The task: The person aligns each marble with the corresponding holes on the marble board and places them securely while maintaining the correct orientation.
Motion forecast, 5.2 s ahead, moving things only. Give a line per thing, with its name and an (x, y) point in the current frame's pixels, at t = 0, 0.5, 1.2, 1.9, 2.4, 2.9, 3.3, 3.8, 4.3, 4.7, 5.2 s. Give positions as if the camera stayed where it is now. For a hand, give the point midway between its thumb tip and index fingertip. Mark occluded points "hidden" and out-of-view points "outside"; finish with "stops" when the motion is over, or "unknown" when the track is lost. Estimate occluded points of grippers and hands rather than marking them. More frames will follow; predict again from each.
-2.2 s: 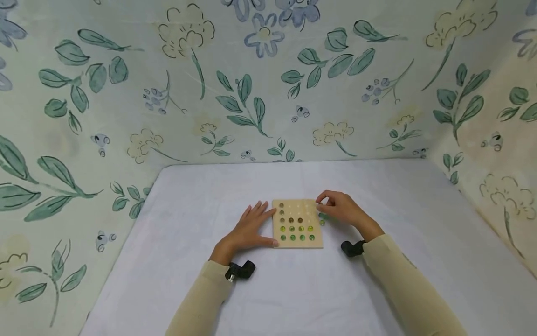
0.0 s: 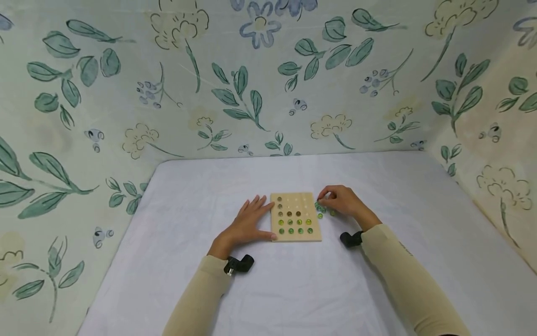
dark brown marble: (318, 200) (318, 200) (317, 200) (313, 206) (309, 211) stops
right hand: (324, 201) (325, 201) (322, 201) (318, 208) (314, 212) (312, 214) (311, 213) (312, 212) (320, 203) (321, 203) (326, 205)

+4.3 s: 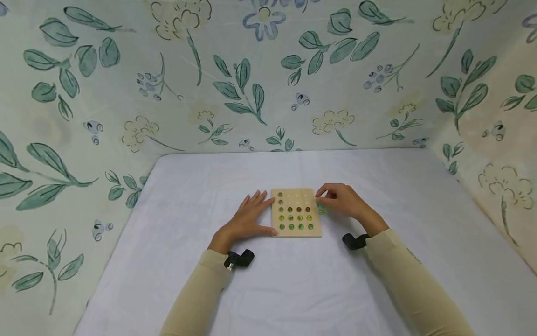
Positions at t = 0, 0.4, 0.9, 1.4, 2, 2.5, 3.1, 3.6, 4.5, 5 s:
light green glass marble: hidden hidden (324, 206) (325, 205) (325, 206) (325, 206) (325, 206) (324, 204) (314, 198) (304, 197)
right hand: (321, 200) (323, 199) (327, 202) (329, 205) (329, 207) (329, 207) (329, 208) (329, 207) (319, 200) (309, 198)

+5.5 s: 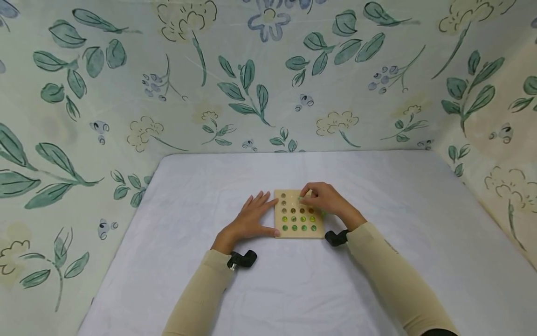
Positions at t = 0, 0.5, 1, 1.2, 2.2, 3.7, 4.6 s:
right hand: (305, 200) (300, 200) (297, 202) (297, 202) (297, 203) (315, 200) (326, 201)

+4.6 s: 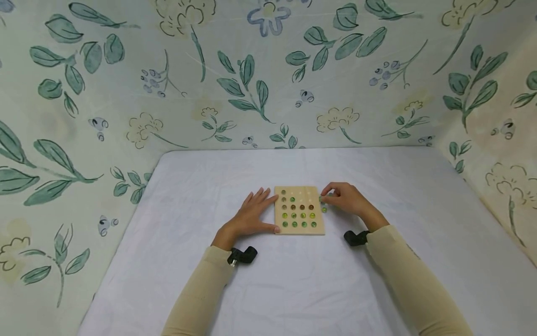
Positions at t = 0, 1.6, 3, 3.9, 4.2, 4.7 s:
green glass marble: (323, 204) (323, 204) (323, 201) (311, 197) (307, 196) (304, 197)
right hand: (327, 198) (327, 203) (326, 201) (315, 198) (312, 198) (309, 199)

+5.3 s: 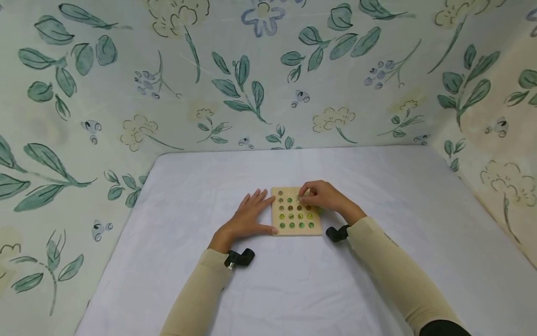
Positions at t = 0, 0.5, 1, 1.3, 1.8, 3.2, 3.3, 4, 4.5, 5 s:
right hand: (304, 200) (302, 201) (302, 201) (302, 200) (305, 200) (319, 198) (320, 198) (323, 199) stops

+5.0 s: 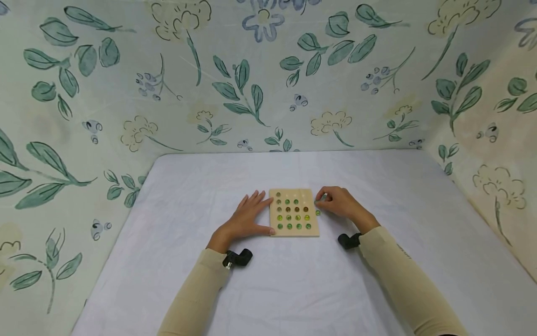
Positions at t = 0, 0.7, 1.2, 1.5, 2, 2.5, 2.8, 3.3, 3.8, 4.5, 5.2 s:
teal green glass marble: (316, 203) (317, 201) (315, 199) (311, 199) (305, 201) stops
right hand: (321, 203) (322, 202) (320, 200) (317, 200) (311, 203) (310, 204) (309, 204) (310, 203) (315, 201) (327, 198) (336, 206)

